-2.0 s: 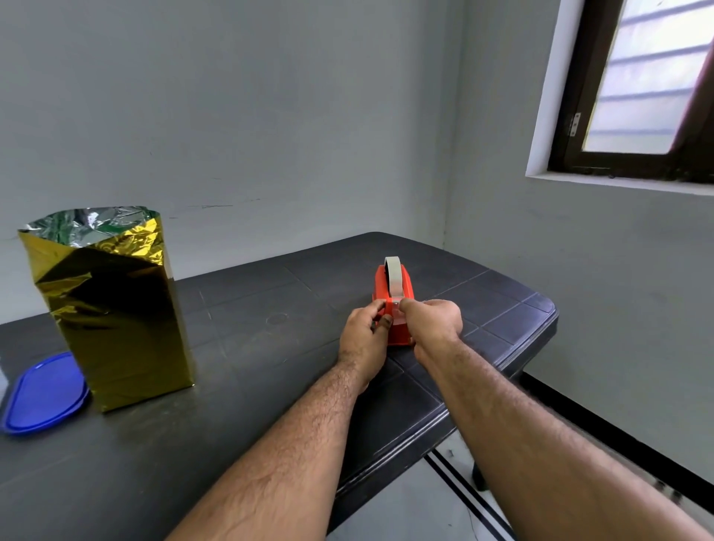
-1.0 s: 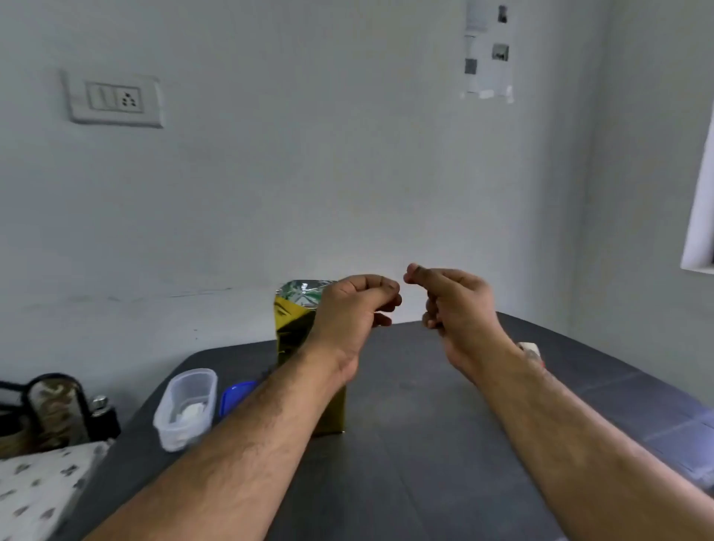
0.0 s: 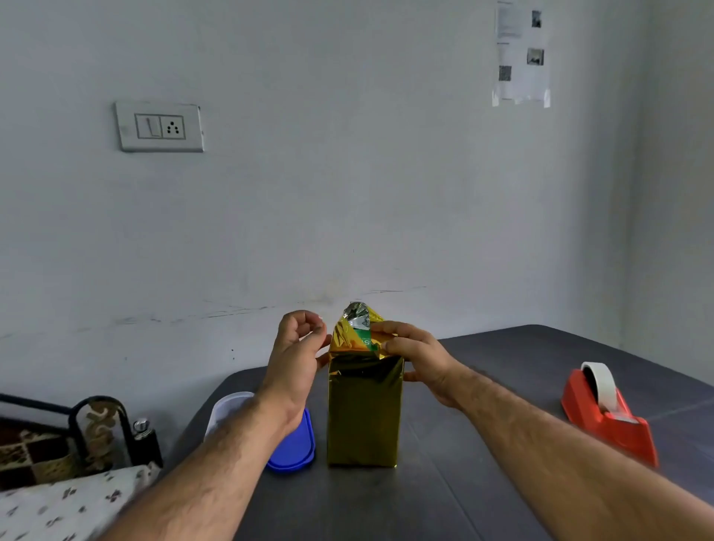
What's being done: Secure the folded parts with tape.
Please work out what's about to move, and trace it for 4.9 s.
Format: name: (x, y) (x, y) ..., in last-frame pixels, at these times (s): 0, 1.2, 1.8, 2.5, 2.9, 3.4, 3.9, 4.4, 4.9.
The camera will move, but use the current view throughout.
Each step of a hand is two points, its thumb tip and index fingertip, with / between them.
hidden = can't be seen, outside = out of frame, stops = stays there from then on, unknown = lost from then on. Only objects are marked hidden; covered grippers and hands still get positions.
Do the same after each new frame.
left hand: (320, 330)/(321, 323) (362, 340)/(345, 323) (361, 340)/(324, 313) (386, 330)/(334, 325) (346, 264)/(333, 288) (476, 357)/(475, 362) (608, 425)/(598, 412) (605, 429)/(597, 410) (600, 429)/(586, 406)
right hand: (382, 350)/(370, 329) (376, 357)/(366, 332) (377, 359)/(367, 332) (380, 361)/(370, 334) (378, 332)/(375, 311) (546, 360)/(547, 373) (628, 409)/(631, 418) (623, 412)/(622, 412) (637, 426)/(636, 422)

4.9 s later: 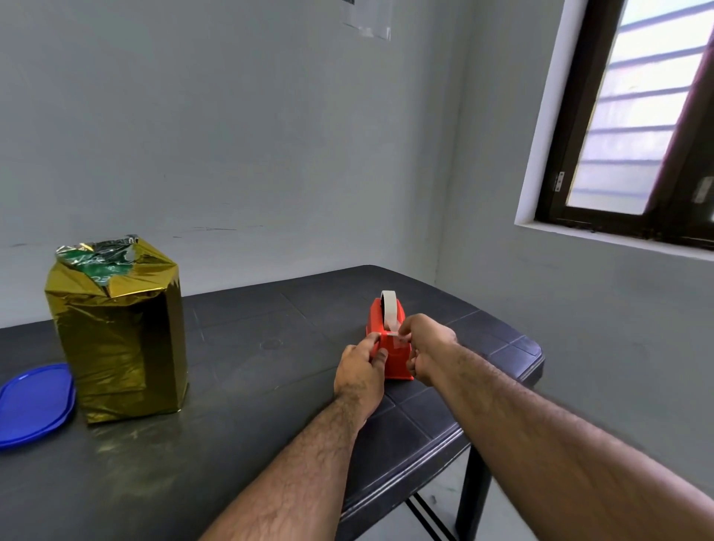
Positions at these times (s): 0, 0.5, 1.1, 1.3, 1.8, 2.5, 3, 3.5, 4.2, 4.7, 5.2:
gold foil-wrapped box: (122, 334) (122, 334) (122, 334) (122, 334) (122, 334) (122, 334) (122, 350) (115, 341) (118, 343) (128, 344) (127, 347)
piece of clear tape: hidden (395, 344) (391, 347) (379, 356) (340, 271) (184, 244) (40, 220) (27, 210) (64, 225) (90, 235) (111, 255)
left hand: (379, 344)/(374, 327) (379, 344)/(374, 327) (381, 345)/(373, 327) (382, 350)/(378, 329) (336, 279)/(338, 290) outside (68, 275)/(26, 224) (49, 268)/(12, 213) (71, 266)/(25, 192) (65, 216)/(84, 222) (101, 268)/(100, 265)
right hand: (402, 337)/(404, 335) (400, 351)/(406, 347) (399, 361)/(401, 358) (387, 372)/(392, 364) (345, 279)/(366, 276) (173, 199)/(179, 209) (56, 237)/(118, 262) (105, 248)/(120, 248) (76, 283)/(91, 246) (75, 304)/(100, 262) (77, 309)/(110, 269)

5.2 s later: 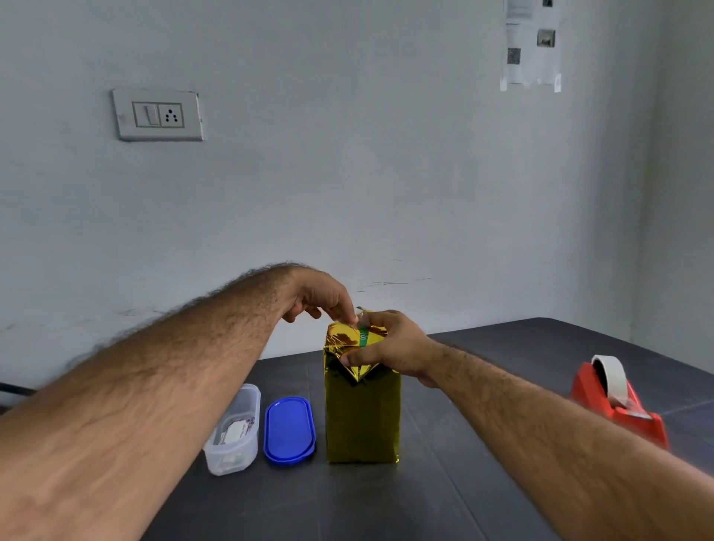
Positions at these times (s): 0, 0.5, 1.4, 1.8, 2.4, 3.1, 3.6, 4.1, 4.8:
left hand: (355, 325)/(351, 322) (363, 323)/(363, 324) (355, 332)/(316, 307) (366, 327)/(349, 318) (330, 335)/(336, 312) (348, 331)/(355, 326) (336, 345)/(328, 327) (356, 332)/(351, 311) (624, 423)/(612, 403)
right hand: (342, 359)/(354, 325) (343, 355)/(359, 319) (341, 360)/(348, 320) (338, 356)/(347, 316) (398, 332)/(392, 304) (376, 313)/(379, 322) (351, 321)/(363, 321) (415, 320)/(418, 320) (641, 404)/(638, 409)

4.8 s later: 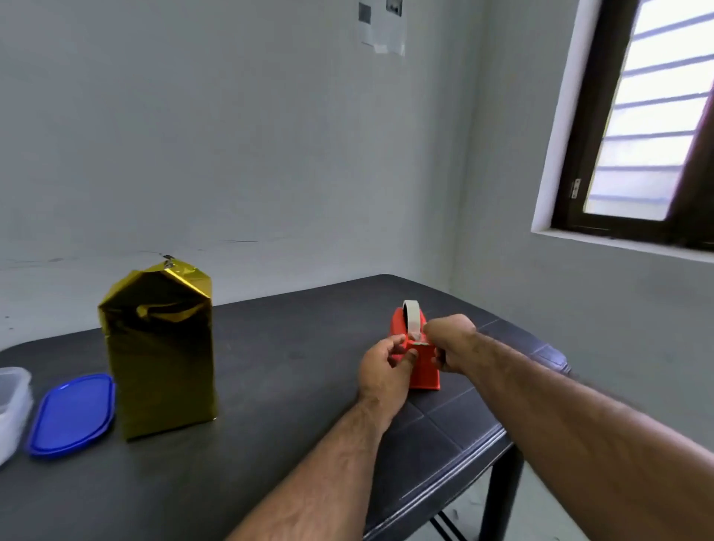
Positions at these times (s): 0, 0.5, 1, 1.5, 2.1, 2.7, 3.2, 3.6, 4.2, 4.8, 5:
gold foil-wrapped box: (162, 351) (162, 351) (162, 351) (162, 351) (162, 351) (162, 351) (166, 351) (175, 352) (182, 350) stops
piece of clear tape: hidden hidden (420, 351) (399, 322) (366, 278) (215, 258) (61, 238) (69, 228) (80, 227) (136, 279) (140, 285)
left hand: (413, 352)/(408, 338) (409, 355)/(404, 335) (402, 362)/(400, 338) (405, 364)/(405, 340) (373, 301)/(370, 299) (66, 288)/(70, 284) (143, 306)/(77, 256) (142, 314)/(82, 243) (139, 307)/(93, 243) (123, 271)/(132, 276) (129, 282)/(136, 287)
right hand: (428, 336)/(426, 340) (425, 329)/(426, 327) (421, 350)/(425, 352) (424, 364)/(432, 372) (369, 292)/(369, 292) (172, 241)/(195, 253) (151, 262)/(159, 268) (160, 277)/(163, 276) (154, 283)/(173, 278) (163, 290)/(189, 271) (160, 292)/(186, 275)

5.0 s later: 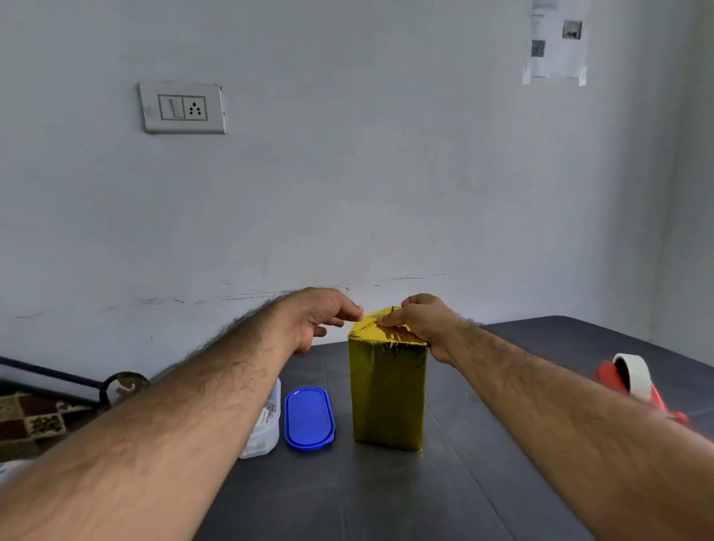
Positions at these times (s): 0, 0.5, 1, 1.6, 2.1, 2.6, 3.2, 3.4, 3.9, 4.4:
gold foil-wrapped box: (388, 382) (388, 381) (389, 381) (390, 382) (391, 379) (411, 378) stops
piece of clear tape: hidden hidden hidden hidden hidden hidden hidden hidden (666, 419) (660, 443)
left hand: (362, 317)/(362, 320) (359, 331)/(358, 329) (363, 328)/(338, 324) (376, 322)/(369, 331) (349, 293)/(351, 297) (524, 363)/(515, 352) (645, 430)/(632, 405) (644, 428)/(626, 399) (640, 428)/(618, 401) (624, 435)/(622, 405)
right hand: (380, 327)/(396, 312) (374, 327)/(396, 313) (379, 327)/(402, 314) (381, 328)/(396, 317) (396, 292)/(417, 298) (594, 341)/(591, 348) (685, 409)/(680, 412) (656, 406)/(659, 406) (678, 420)/(676, 415) (663, 449)/(667, 446)

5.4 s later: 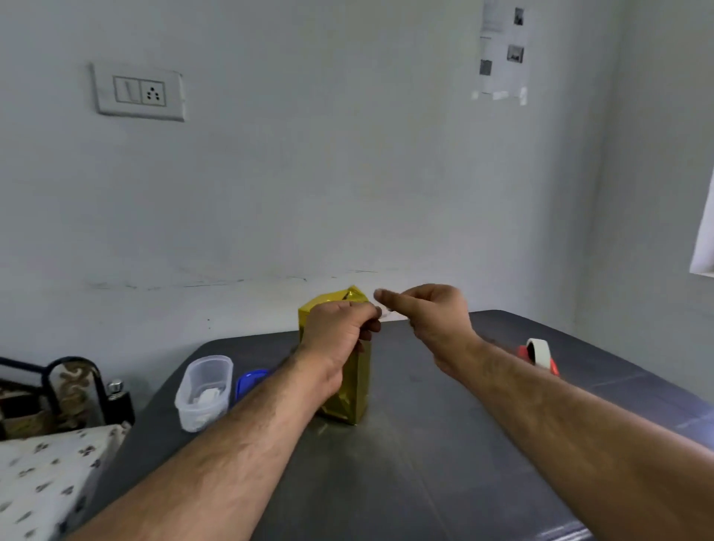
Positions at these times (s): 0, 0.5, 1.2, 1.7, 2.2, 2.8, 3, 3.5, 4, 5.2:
gold foil-wrapped box: (349, 368) (325, 357) (335, 359) (341, 360) (344, 362) (341, 359) (342, 360) (348, 362) (347, 359) (351, 371)
piece of clear tape: (383, 310) (362, 308) (337, 306) hidden hidden hidden hidden hidden hidden hidden
left hand: (379, 312)/(379, 319) (315, 302)/(318, 309) (328, 308)/(325, 311) (342, 317)/(333, 310) (344, 322)/(339, 305) (341, 320)/(337, 308) (356, 314)/(329, 304) (361, 295)/(348, 297) (334, 330)/(328, 298) (340, 316)/(342, 316)
right hand: (381, 293)/(400, 312) (337, 315)/(348, 311) (348, 313)/(352, 320) (354, 316)/(357, 322) (361, 314)/(360, 325) (353, 312)/(357, 322) (358, 315)/(359, 322) (361, 308)/(367, 316) (356, 316)/(351, 276) (354, 319)/(359, 310)

